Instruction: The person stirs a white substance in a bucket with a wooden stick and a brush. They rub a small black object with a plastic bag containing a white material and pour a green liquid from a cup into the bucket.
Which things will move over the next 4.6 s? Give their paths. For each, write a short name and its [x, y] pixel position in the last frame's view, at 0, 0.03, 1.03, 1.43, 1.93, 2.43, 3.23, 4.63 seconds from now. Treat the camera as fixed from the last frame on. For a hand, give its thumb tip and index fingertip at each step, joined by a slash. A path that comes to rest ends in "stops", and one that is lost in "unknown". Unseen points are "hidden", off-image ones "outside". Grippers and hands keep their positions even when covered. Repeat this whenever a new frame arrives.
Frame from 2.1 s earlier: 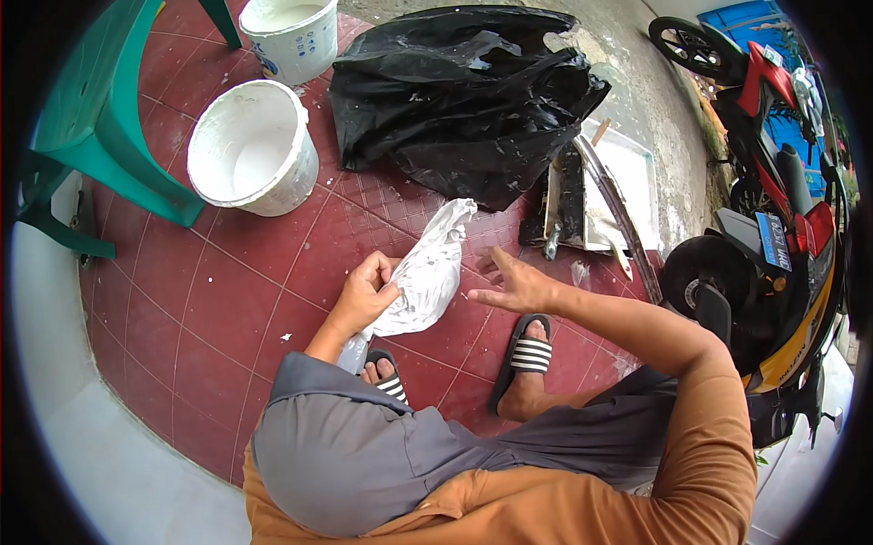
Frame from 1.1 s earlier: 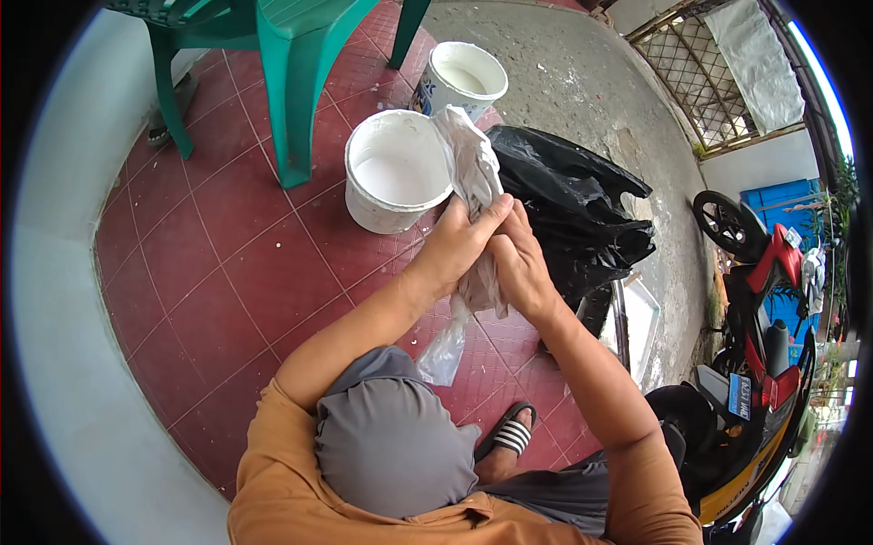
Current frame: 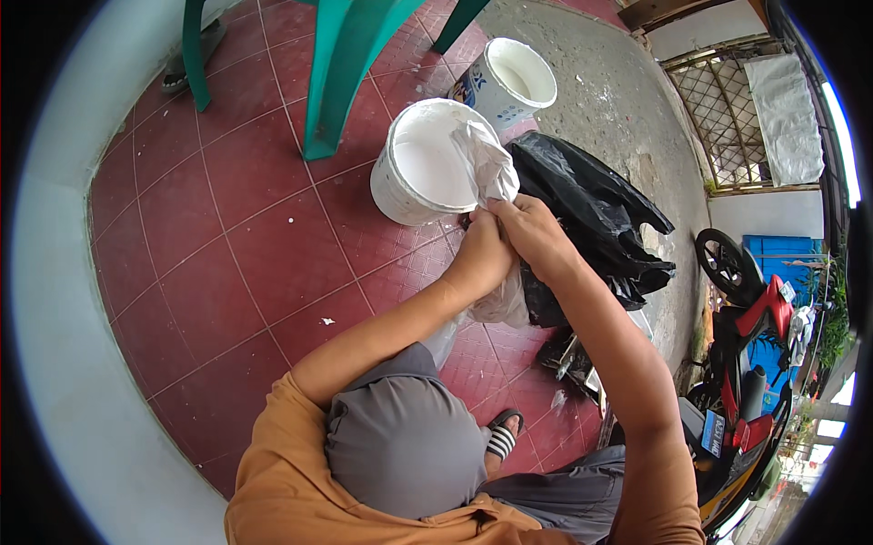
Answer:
white-coated plastic bag: [496, 225] [496, 225] [500, 223] [512, 233] [511, 227] [505, 214] [511, 220] [498, 200]
left hand: [516, 220]/[507, 225] [514, 220]/[505, 224] [504, 218]/[518, 218] [501, 211]/[523, 211] [516, 161]/[538, 181] [509, 178]/[520, 207] [504, 171]/[526, 189] [508, 177]/[512, 202]
right hand: [491, 201]/[484, 216] [492, 201]/[485, 218] [504, 170]/[477, 184] [506, 177]/[495, 189] [526, 176]/[501, 170] [516, 163]/[504, 177] [512, 166]/[492, 180] [488, 155]/[498, 158]

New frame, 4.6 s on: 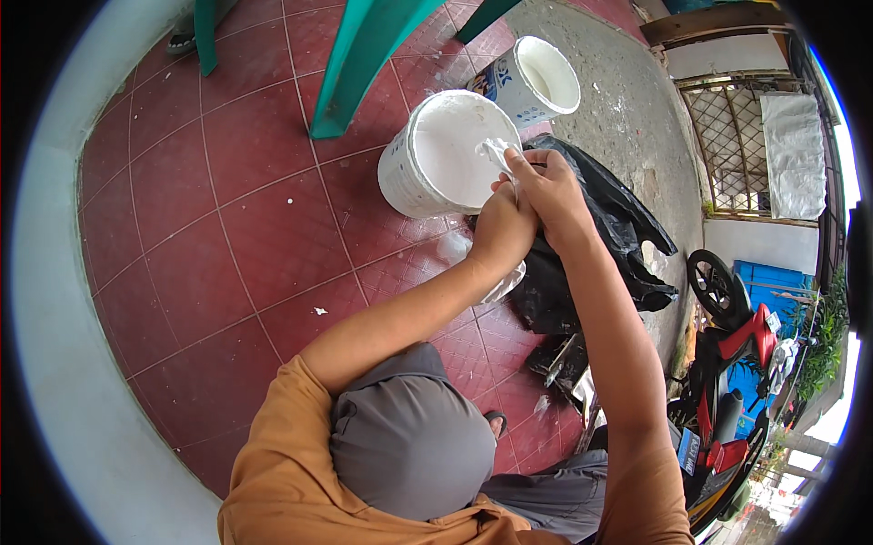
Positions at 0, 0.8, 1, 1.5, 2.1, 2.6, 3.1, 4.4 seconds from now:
white-coated plastic bag: [513, 204] [514, 201] [513, 199] [514, 200] [512, 217] [521, 219] [513, 211] [513, 231]
left hand: [527, 182]/[526, 207] [530, 184]/[526, 204] [529, 191]/[521, 208] [532, 190]/[521, 209] [533, 190]/[533, 202] [537, 207]/[534, 225] [523, 205]/[526, 222] [517, 217]/[513, 228]
right hand: [510, 157]/[518, 161] [508, 156]/[512, 161] [504, 152]/[510, 161] [502, 153]/[507, 157] [496, 155]/[505, 160] [514, 141]/[517, 146] [534, 164]/[514, 167] [495, 170]/[506, 155]

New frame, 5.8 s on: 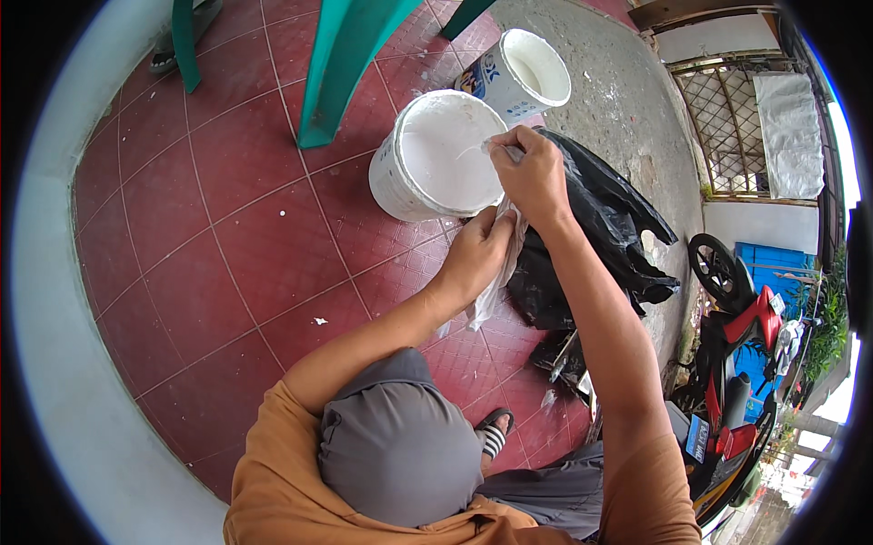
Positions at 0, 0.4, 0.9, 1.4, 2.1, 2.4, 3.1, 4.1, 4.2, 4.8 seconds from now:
white-coated plastic bag: [507, 229] [504, 239] [494, 255] [485, 266] [483, 265] [456, 235] [470, 213] [535, 166] [555, 162] [587, 148]
left hand: [505, 216]/[515, 228] [497, 223]/[512, 231] [488, 221]/[509, 228] [482, 229]/[500, 239] [518, 231]/[501, 243] [496, 211]/[456, 209] [504, 206]/[471, 193] [519, 143]/[509, 145] [526, 137]/[517, 138] [548, 134]/[532, 121]
right hand: [495, 146]/[500, 144] [488, 158]/[490, 155] [459, 165]/[458, 163] [434, 200]/[428, 200] [476, 159]/[480, 149] [494, 142]/[478, 131] [534, 125]/[513, 125] [591, 82]/[602, 69] [613, 79]/[624, 68] [644, 95]/[655, 86]

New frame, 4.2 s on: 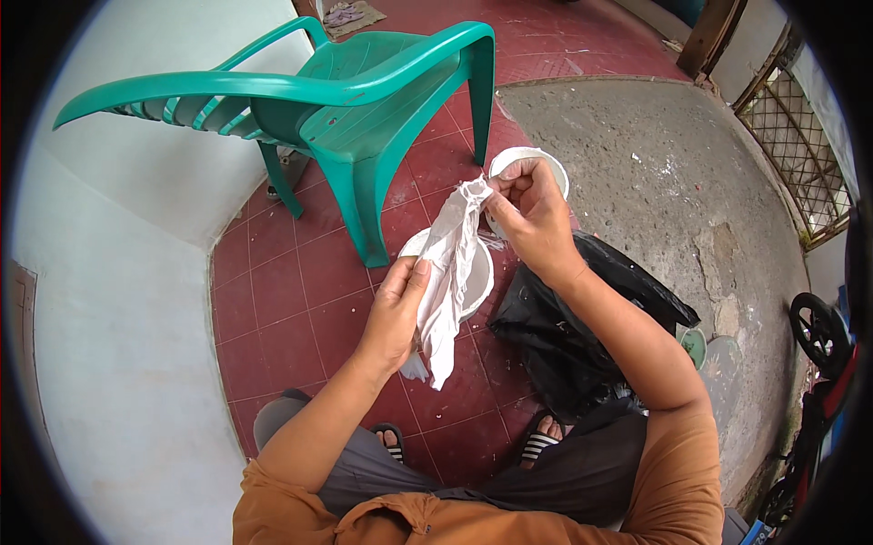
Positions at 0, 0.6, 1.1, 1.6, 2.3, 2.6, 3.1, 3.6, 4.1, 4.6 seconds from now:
white-coated plastic bag: [447, 277] [453, 264] [418, 271] [451, 270] [485, 298] [477, 298] [451, 315] [463, 314] [477, 268] [491, 199]
green plastic cup with broken rim: [693, 347] [693, 347] [693, 347] [693, 347] [734, 259] [673, 150] [511, 152] [530, 159] [566, 115] [594, 84]
left hand: [423, 264]/[438, 262] [427, 260]/[432, 251] [391, 242]/[397, 236] [445, 218]/[425, 206] [500, 259]/[490, 239] [487, 254]/[483, 237] [459, 276]/[464, 258] [475, 273]/[482, 259] [489, 208]/[490, 203] [522, 154]/[512, 159]
right hand: [487, 196]/[505, 178] [498, 201]/[515, 185] [697, 177]/[688, 173] [688, 357]/[685, 370] [747, 281]/[740, 289] [711, 174]/[703, 186] [582, 152]/[587, 131] [601, 165]/[608, 125] [626, 124]/[631, 100] [628, 100]/[636, 84]

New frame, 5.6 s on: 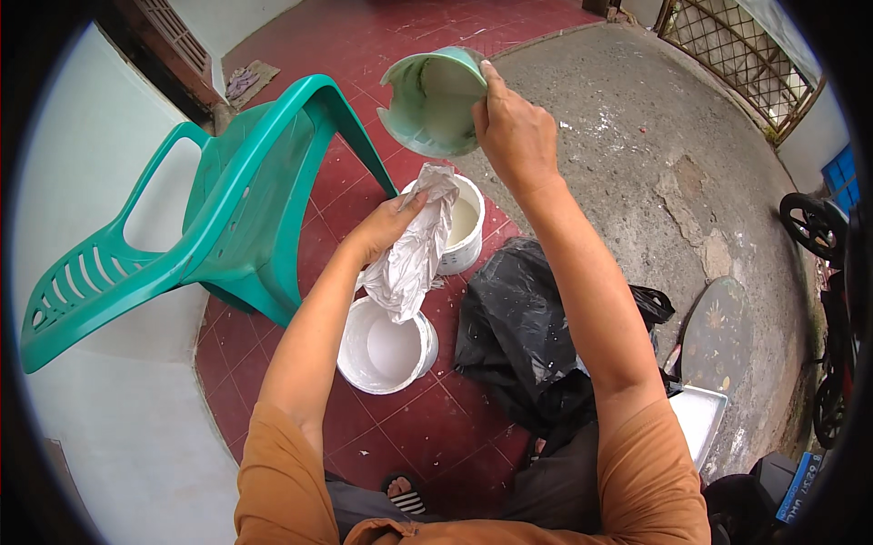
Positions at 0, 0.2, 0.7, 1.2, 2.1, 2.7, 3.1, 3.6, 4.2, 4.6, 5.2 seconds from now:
white-coated plastic bag: [413, 248] [414, 245] [414, 244] [413, 244] [414, 244] [414, 245] [414, 246] [415, 246] [416, 246] [412, 245] [367, 240]
green plastic cup with broken rim: [435, 102] [435, 99] [429, 99] [426, 100] [420, 103] [416, 103] [414, 104] [411, 107] [408, 108] [430, 100] [666, 254]
left hand: [427, 191]/[428, 200] [426, 190]/[427, 200] [424, 188]/[425, 195] [421, 187]/[424, 193] [420, 188]/[422, 196] [419, 189]/[422, 195] [417, 188]/[424, 199] [415, 186]/[424, 199] [414, 185]/[429, 199] [407, 186]/[424, 198] [331, 179]/[364, 179]
right hand: [484, 102]/[493, 68] [481, 102]/[490, 67] [477, 102]/[485, 66] [476, 100]/[480, 65] [472, 101]/[477, 64] [471, 102]/[476, 64] [469, 103]/[473, 64] [466, 104]/[471, 65] [463, 107]/[467, 66] [491, 100]/[504, 80] [675, 251]/[671, 266]

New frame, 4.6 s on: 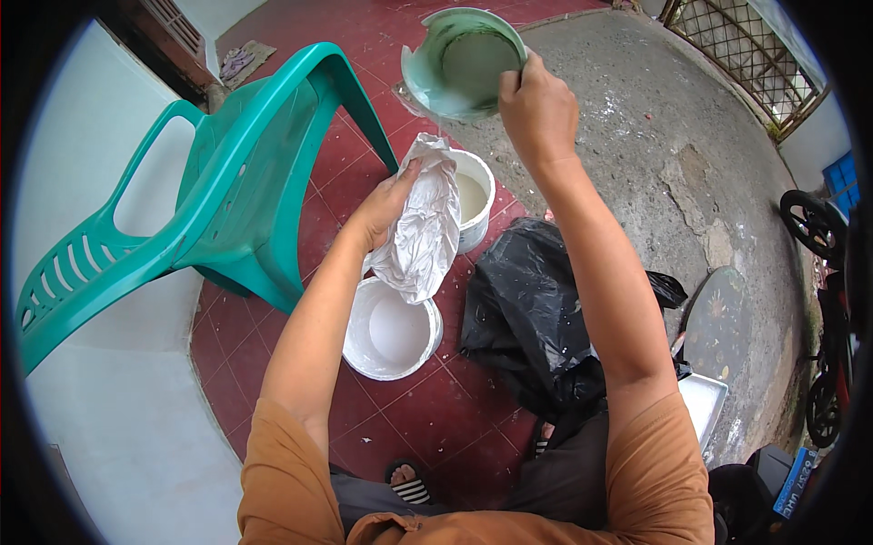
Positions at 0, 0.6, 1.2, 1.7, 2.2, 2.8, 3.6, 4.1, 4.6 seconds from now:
white-coated plastic bag: [421, 223] [378, 216] [396, 237] [334, 249] [318, 257] [335, 263] [320, 307] [361, 249] [374, 244]
green plastic cup with broken rim: [462, 64] [678, 240] [691, 315] stops
left hand: [418, 161]/[434, 174] [342, 151]/[374, 152] [335, 173]/[368, 155] [245, 199]/[301, 152] [259, 219]/[261, 227] [239, 223]/[247, 216] [261, 235]/[284, 225] [347, 321]/[394, 242] [434, 298]/[443, 265]
right hand: [511, 74]/[524, 55] [683, 238]/[678, 253] [681, 240]/[696, 237] [356, 189]/[387, 176] [354, 159]/[383, 160] [367, 160]/[402, 159] [292, 283]/[314, 204] [296, 178]/[307, 149] [296, 192]/[302, 163]

